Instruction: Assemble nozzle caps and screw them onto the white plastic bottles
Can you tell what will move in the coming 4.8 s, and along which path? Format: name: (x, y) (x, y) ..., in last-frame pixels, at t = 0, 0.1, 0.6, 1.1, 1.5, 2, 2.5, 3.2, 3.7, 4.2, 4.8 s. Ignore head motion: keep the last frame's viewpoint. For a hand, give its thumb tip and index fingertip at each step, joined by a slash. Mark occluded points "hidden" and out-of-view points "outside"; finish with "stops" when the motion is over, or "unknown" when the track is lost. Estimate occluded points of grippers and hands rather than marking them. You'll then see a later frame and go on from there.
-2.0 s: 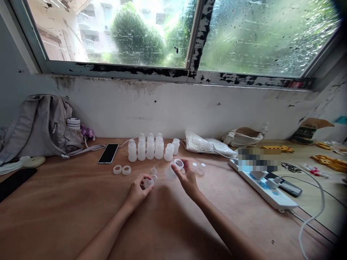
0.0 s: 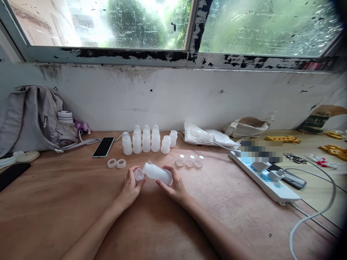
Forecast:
white plastic bottle: (158, 173) (158, 173) (160, 175) (160, 177) (160, 176) (160, 176) (159, 177) (159, 176) (161, 178) (145, 182) (150, 196)
screw collar with nozzle: (139, 174) (139, 174) (142, 179) (143, 180) (144, 179) (145, 178) (144, 179) (144, 177) (146, 180) (141, 165) (161, 178)
left hand: (143, 179)/(139, 168) (144, 178)/(139, 167) (150, 185)/(148, 172) (149, 184)/(148, 174) (149, 185)/(146, 172) (148, 182)/(147, 174) (148, 180)/(148, 174) (148, 178)/(147, 173) (150, 186)/(148, 171) (139, 170)/(149, 171) (152, 185)/(160, 195)
right hand: (160, 180)/(162, 169) (160, 180)/(163, 170) (163, 175)/(164, 168) (163, 176)/(164, 169) (163, 175)/(163, 169) (163, 173)/(163, 168) (162, 174)/(163, 169) (163, 173)/(163, 169) (167, 168)/(165, 176) (160, 177)/(153, 175) (163, 176)/(159, 174)

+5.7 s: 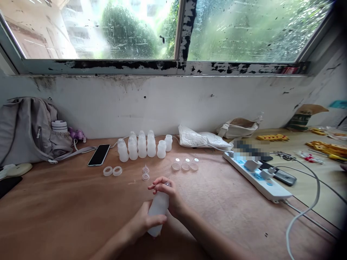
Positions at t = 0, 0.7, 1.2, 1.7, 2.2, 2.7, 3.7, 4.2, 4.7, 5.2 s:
white plastic bottle: (157, 214) (152, 201) (149, 195) (153, 199) (151, 198) (146, 195) (145, 201) (149, 206) (151, 176) (161, 128)
screw collar with nozzle: (163, 190) (156, 181) (154, 177) (162, 184) (163, 187) (160, 188) (159, 195) (162, 199) (164, 172) (165, 124)
clear dome cap: (194, 165) (198, 163) (200, 162) (173, 171) (169, 182) (165, 186) (164, 194) (167, 199) (170, 171) hidden
left hand: (166, 217)/(164, 215) (157, 197)/(158, 195) (150, 190)/(151, 184) (153, 195)/(154, 191) (154, 196)/(154, 190) (146, 188)/(146, 186) (138, 192)/(143, 197) (139, 198)/(145, 202) (137, 180)/(135, 172) (140, 186)/(144, 182)
right hand: (156, 188)/(155, 185) (188, 158)/(185, 159) (198, 156)/(200, 157) (176, 163)/(175, 163) (167, 169)/(172, 176) (164, 175)/(164, 185) (163, 183)/(163, 195) (166, 186)/(163, 197) (170, 167)/(168, 165) (165, 124)/(166, 117)

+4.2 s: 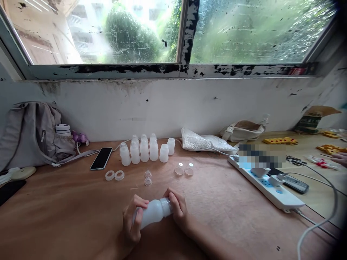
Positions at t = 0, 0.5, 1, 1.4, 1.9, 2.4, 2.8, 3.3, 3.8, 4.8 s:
white plastic bottle: (151, 214) (154, 181) (163, 131) (161, 142) stops
screw collar with nozzle: (165, 207) (167, 178) (168, 127) hidden hidden hidden hidden (160, 137) stops
clear dome cap: (170, 207) (173, 176) hidden hidden hidden hidden hidden (160, 135) stops
white screw collar ring: (119, 176) (119, 176) (119, 176) (119, 176) (119, 176) (119, 176) (119, 176) (121, 175) (138, 187) (154, 188)
clear silicone nozzle: (147, 181) (147, 181) (147, 181) (147, 181) (147, 181) (147, 181) (147, 181) (148, 180) (155, 184) (158, 186)
left hand: (141, 206)/(147, 209) (139, 186)/(137, 177) (142, 192)/(146, 188) (141, 191)/(146, 187) (139, 188)/(142, 181) (139, 189)/(142, 182) (135, 187)/(138, 180) (131, 182)/(129, 174) (141, 190)/(140, 179) (158, 196)/(157, 183)
right hand: (168, 193)/(166, 203) (173, 173)/(171, 170) (168, 127)/(169, 121) (159, 135)/(161, 129) (158, 137)/(161, 134) (157, 137)/(163, 135) (156, 139)/(159, 136) (152, 183)/(151, 181) (155, 185)/(153, 182) (156, 187)/(158, 181)

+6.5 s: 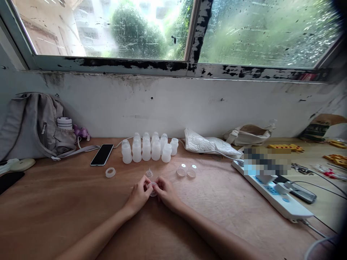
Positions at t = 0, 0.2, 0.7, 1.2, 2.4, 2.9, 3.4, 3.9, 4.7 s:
white screw collar ring: (153, 190) (152, 186) (153, 181) (153, 182) (152, 185) (153, 183) (152, 183) (150, 183) (147, 188)
clear silicone nozzle: (153, 188) (153, 183) (153, 180) (153, 182) (152, 184) (153, 181) (152, 182) (153, 181) (152, 187)
left hand: (152, 184)/(151, 186) (151, 181)/(151, 182) (152, 184)/(152, 178) (153, 185)/(152, 179) (151, 187)/(151, 183) (151, 183)/(151, 181) (152, 183)/(151, 182) (150, 180)/(150, 178) (153, 191)/(151, 185)
right hand: (152, 183)/(155, 188) (153, 183)/(153, 182) (153, 185)/(154, 181) (153, 185)/(153, 182) (155, 188)/(155, 186) (154, 182)/(153, 182) (155, 183)/(154, 183) (157, 179)/(156, 173) (155, 186)/(157, 188)

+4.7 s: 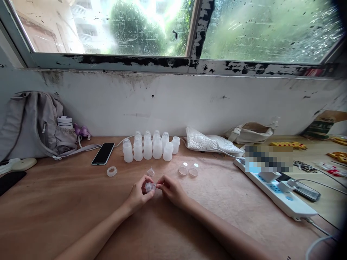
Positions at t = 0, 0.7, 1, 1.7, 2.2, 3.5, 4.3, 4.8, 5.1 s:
white screw collar ring: (149, 187) (153, 189) (151, 182) (144, 175) (146, 175) (145, 187) (137, 196) (150, 175) (147, 173)
clear silicone nozzle: (153, 186) (152, 187) (149, 180) hidden hidden (141, 182) (131, 189) (148, 169) (148, 166)
white plastic bottle: (168, 152) (168, 152) (167, 158) (156, 180) (157, 182) (157, 198) (153, 212) (154, 193) (146, 190)
left hand: (155, 190)/(153, 184) (154, 187)/(153, 183) (149, 179)/(150, 177) (143, 173)/(143, 173) (144, 176)/(147, 172) (147, 184)/(150, 176) (148, 189)/(149, 182) (151, 187)/(152, 178) (143, 180)/(149, 179)
right hand: (157, 185)/(158, 187) (165, 152)/(171, 146) (163, 160)/(169, 152) (158, 188)/(155, 172) (157, 192)/(156, 174) (153, 205)/(153, 186) (149, 212)/(154, 199) (157, 194)/(157, 180) (173, 173)/(175, 163)

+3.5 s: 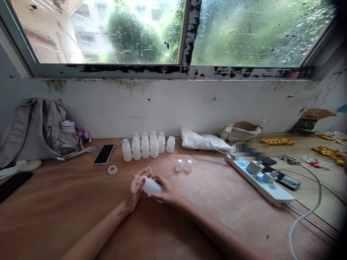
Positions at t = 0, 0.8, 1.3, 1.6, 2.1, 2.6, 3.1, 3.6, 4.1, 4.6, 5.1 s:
white screw collar ring: (143, 181) (135, 187) (146, 170) (144, 168) (150, 172) (159, 180) (159, 180) (159, 182) (164, 193) (161, 197) (161, 196)
clear silicone nozzle: (139, 176) (130, 181) (145, 165) (145, 162) (153, 167) (163, 176) (163, 177) (164, 179) (169, 191) (166, 197) (166, 194)
white plastic bottle: (153, 189) (149, 201) (150, 185) (143, 183) (145, 187) (150, 193) (149, 193) (149, 194) (149, 200) stops
clear dome cap: (178, 165) (178, 165) (178, 165) (178, 165) (180, 165) (169, 170) (164, 176) (165, 178) (170, 191) (167, 196) (167, 194)
left hand: (144, 177)/(147, 171) (145, 182)/(146, 176) (147, 180)/(148, 173) (141, 175)/(146, 174) (145, 177)/(148, 176) (153, 184)/(154, 181) (153, 184)/(154, 181) (152, 184)/(157, 183) (155, 191)/(159, 192) (141, 177)/(144, 181) (142, 178)/(145, 183)
right hand: (150, 196)/(149, 180) (146, 200)/(151, 191) (153, 186)/(153, 175) (168, 169)/(170, 160) (177, 160)/(176, 157) (173, 163)/(173, 163) (167, 170)/(164, 169) (168, 170)/(164, 173) (166, 169)/(161, 186) (161, 176)/(158, 189) (160, 177)/(158, 189)

